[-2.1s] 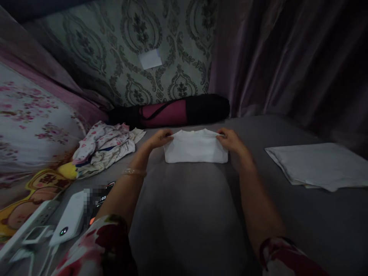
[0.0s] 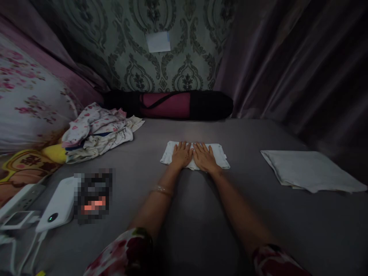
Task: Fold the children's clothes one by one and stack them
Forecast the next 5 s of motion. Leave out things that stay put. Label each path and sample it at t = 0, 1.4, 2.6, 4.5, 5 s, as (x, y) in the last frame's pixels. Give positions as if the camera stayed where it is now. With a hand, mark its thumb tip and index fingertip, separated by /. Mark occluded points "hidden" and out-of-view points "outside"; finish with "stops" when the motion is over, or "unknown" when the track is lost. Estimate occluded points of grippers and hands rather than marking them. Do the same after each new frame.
left hand: (192, 150)/(190, 144) (192, 150)/(191, 143) (178, 148)/(172, 142) unknown
right hand: (194, 152)/(193, 144) (197, 151)/(198, 143) (212, 150)/(217, 144) (165, 153)/(169, 143) (190, 153)/(190, 145)

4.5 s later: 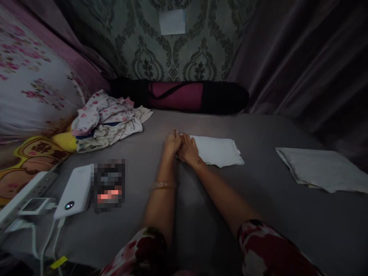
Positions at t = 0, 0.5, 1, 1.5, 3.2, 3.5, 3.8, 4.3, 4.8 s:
white child's garment: (210, 150) (209, 150) (211, 151) (210, 151) (220, 156) (257, 158) (330, 169) outside outside
right hand: (177, 146)/(181, 136) (203, 148)/(202, 139) (214, 146)/(218, 139) (224, 146)/(226, 140) (236, 156)/(233, 150) (262, 157)/(256, 153) (319, 162)/(310, 157) outside outside

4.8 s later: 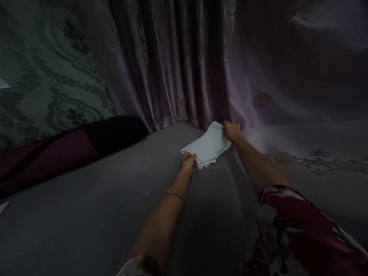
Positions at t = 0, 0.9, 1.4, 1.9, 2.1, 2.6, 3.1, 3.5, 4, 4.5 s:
white child's garment: (208, 145) (164, 172) stops
pink heart-print long-sleeve shirt: outside outside outside outside outside outside outside outside (8, 231) (79, 219)
left hand: (197, 154)/(193, 155) (176, 179)/(177, 181) (137, 205)/(136, 207) outside outside unknown
right hand: (226, 127)/(223, 126) (192, 151)/(191, 147) unknown

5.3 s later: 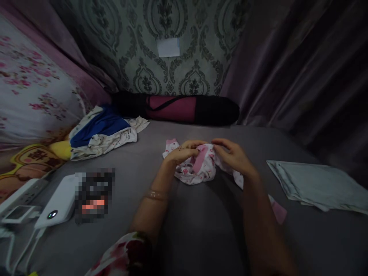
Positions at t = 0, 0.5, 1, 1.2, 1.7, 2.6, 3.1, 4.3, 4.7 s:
pink heart-print long-sleeve shirt: (200, 163) (201, 163) (207, 163) (214, 159) (216, 157) (209, 158) (209, 152) (211, 157) (222, 149)
left hand: (198, 156)/(210, 146) (205, 149)/(208, 145) (212, 151)/(211, 153) (208, 154)/(211, 154) (210, 159)/(207, 156) (185, 141)/(187, 140) (179, 98)/(172, 103) (179, 86)/(173, 90) (183, 80)/(182, 86)
right hand: (216, 146)/(212, 142) (217, 147)/(212, 145) (220, 146)/(217, 144) (231, 142)/(228, 139) (237, 139)/(234, 138) (231, 145)/(229, 143) (261, 100)/(252, 104) (286, 65)/(280, 80) (285, 90)/(270, 99)

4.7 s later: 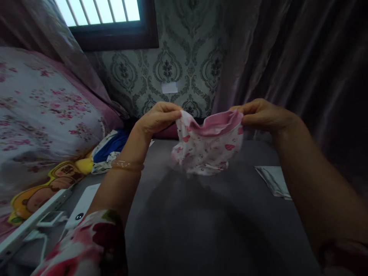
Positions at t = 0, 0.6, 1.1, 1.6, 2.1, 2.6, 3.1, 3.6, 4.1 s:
pink heart-print long-sleeve shirt: (207, 147) (206, 148) (204, 135) (202, 138) (194, 201) (192, 206) (192, 188) (192, 183) (193, 183)
left hand: (183, 112)/(182, 114) (185, 112)/(184, 116) (181, 113)/(182, 118) (168, 108)/(170, 108) (169, 141)/(169, 144) (177, 162)/(176, 164) (179, 153)/(178, 154) (179, 151)/(178, 151) (190, 160)/(188, 154)
right hand: (229, 115)/(228, 119) (226, 115)/(227, 120) (224, 108)/(226, 114) (235, 111)/(235, 108) (216, 141)/(220, 147) (206, 163)/(207, 165) unknown

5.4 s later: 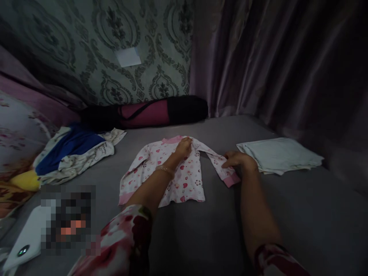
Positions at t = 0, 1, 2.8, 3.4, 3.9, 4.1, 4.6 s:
left hand: (190, 145)/(193, 142) (196, 145)/(194, 140) (202, 150)/(198, 142) stops
right hand: (226, 167)/(223, 164) (226, 162)/(219, 156) (220, 135)/(218, 134) (202, 140)/(202, 141) (205, 140)/(204, 135) (202, 141)/(200, 139) (219, 144)/(222, 140)

